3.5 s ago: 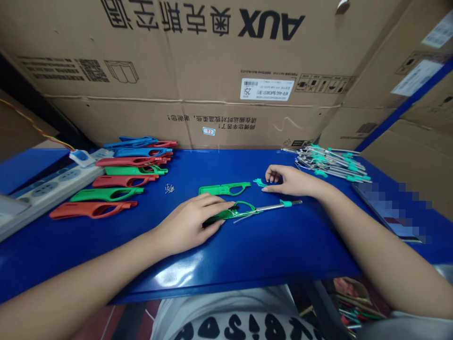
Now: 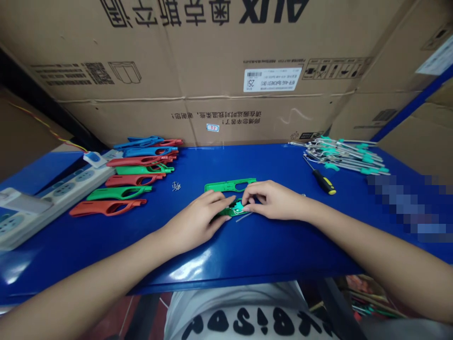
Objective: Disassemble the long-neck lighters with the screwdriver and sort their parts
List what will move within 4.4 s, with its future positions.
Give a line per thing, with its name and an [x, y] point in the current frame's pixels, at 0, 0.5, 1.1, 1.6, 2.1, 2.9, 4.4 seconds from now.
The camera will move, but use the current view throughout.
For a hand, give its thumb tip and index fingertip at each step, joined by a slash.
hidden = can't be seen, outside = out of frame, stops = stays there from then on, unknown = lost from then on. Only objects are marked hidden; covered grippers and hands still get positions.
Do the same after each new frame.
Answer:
small whitish igniter piece: hidden hidden hidden [257, 163] [232, 197] [227, 192] [232, 203]
left hand: [229, 216]/[240, 201] [226, 215]/[243, 206] [229, 213]/[235, 205] [237, 209]/[240, 187] [234, 204]/[240, 200] [233, 199]/[228, 196] [236, 209]/[236, 203]
right hand: [245, 209]/[246, 208] [267, 167]/[268, 167] [339, 154]/[338, 151] [262, 170]/[263, 170] [238, 208]/[237, 207] [245, 220]/[243, 214] [244, 208]/[245, 213]

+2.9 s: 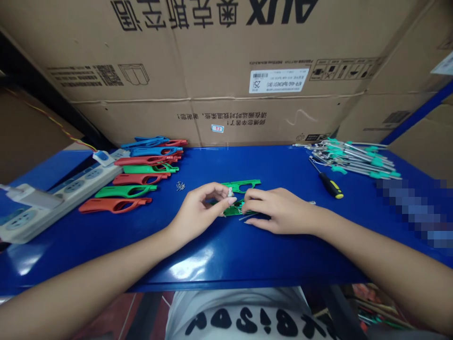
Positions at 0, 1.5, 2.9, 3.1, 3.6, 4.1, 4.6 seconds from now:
small whitish igniter piece: [231, 194] [236, 204] [237, 207] [237, 207] [239, 208] stops
left hand: [237, 200]/[232, 197] [239, 211]/[240, 204] [239, 213]/[241, 206] [240, 214]/[242, 207] [241, 214]/[243, 208] [242, 215]/[245, 211] [241, 216]/[244, 212]
right hand: [248, 222]/[246, 216] [248, 209]/[249, 215] [248, 207]/[248, 213] [247, 206]/[249, 212] [243, 205]/[251, 211] [243, 210]/[252, 214] [245, 212]/[253, 217]

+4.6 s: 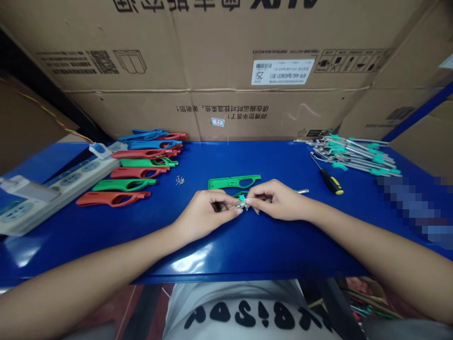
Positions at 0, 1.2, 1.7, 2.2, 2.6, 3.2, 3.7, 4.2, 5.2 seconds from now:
small whitish igniter piece: [241, 204] [238, 199] [238, 198] [239, 199] [238, 201] [235, 199] [234, 200] [232, 202] [229, 203]
left hand: [241, 210]/[244, 207] [242, 206]/[241, 201] [241, 205]/[240, 200] [242, 206]/[242, 201] [241, 207]/[242, 201] [235, 204]/[236, 199] [232, 204]/[233, 199] [226, 210]/[227, 204] [226, 209]/[226, 207]
right hand: [245, 206]/[253, 212] [241, 198]/[249, 203] [241, 196]/[248, 200] [241, 199]/[248, 200] [240, 202]/[249, 204] [241, 200]/[242, 202] [241, 199]/[242, 199] [244, 190]/[242, 192] [245, 208]/[234, 204]

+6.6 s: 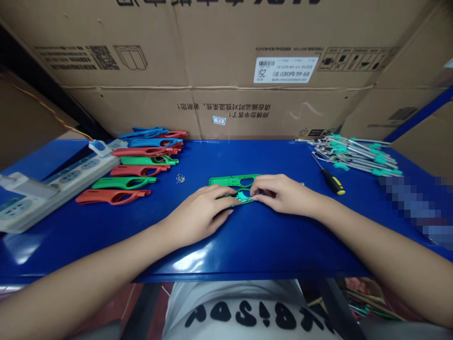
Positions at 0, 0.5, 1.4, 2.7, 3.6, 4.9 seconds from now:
green lighter casing half: [234, 180] [234, 180] [239, 183] [239, 197] stops
left hand: [231, 210]/[244, 205] [231, 207]/[244, 206] [232, 196]/[237, 179] [229, 206]/[234, 198] stops
right hand: [254, 197]/[253, 200] [257, 200]/[254, 203] [259, 177]/[258, 179] [253, 206]/[246, 193] stops

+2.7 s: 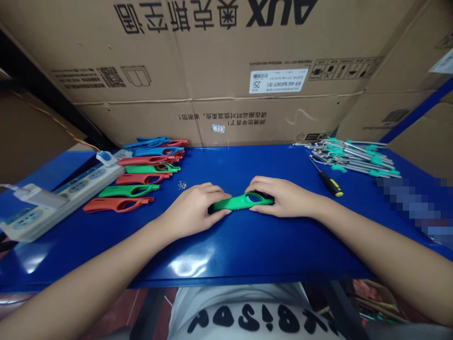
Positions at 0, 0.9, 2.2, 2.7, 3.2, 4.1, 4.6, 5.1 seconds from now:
green long-neck lighter body with metal tube: [239, 205] [239, 205] [240, 204] [240, 203] [239, 204] [238, 191] [238, 196] [238, 201]
green lighter casing half: [239, 201] [239, 201] [240, 200] [240, 201] [239, 202] [238, 188] [238, 194] [238, 199]
left hand: [230, 210]/[235, 202] [230, 211]/[234, 200] [231, 209]/[235, 199] [231, 210]/[234, 199] [229, 212]/[233, 200] [228, 199]/[227, 190] [235, 204]/[234, 199] [235, 210]/[241, 198]
right hand: [253, 210]/[246, 197] [252, 209]/[246, 196] [252, 208]/[245, 195] [251, 208]/[245, 196] [251, 208]/[246, 197] [258, 190]/[253, 186] [252, 196]/[252, 193] [257, 197]/[244, 192]

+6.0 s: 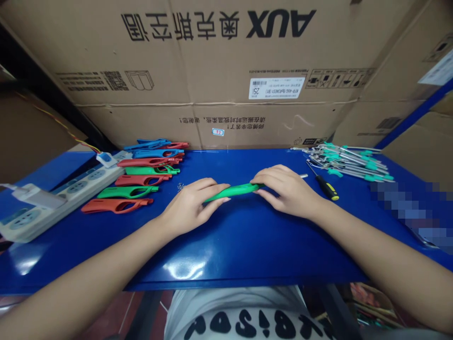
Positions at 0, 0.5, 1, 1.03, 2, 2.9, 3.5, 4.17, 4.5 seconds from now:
green long-neck lighter body with metal tube: [236, 192] [236, 201] [237, 196] [237, 196] [235, 199] [236, 201] [238, 200] [247, 203] [248, 202]
green lighter casing half: [236, 190] [236, 199] [237, 195] [237, 194] [235, 198] [236, 200] [238, 199] [246, 202] [246, 201]
left hand: [226, 200]/[231, 189] [234, 211]/[235, 199] [229, 206]/[240, 188] [228, 205]/[240, 188] [229, 209]/[238, 198] [231, 210]/[240, 202] [232, 208]/[235, 188] [233, 210]/[237, 196] [231, 208]/[238, 197]
right hand: [257, 191]/[250, 187] [251, 200]/[247, 197] [260, 188]/[255, 177] [260, 186]/[255, 175] [258, 194]/[250, 190] [256, 195]/[250, 193] [262, 200]/[266, 200] [310, 184]/[328, 185] [322, 190]/[334, 190]

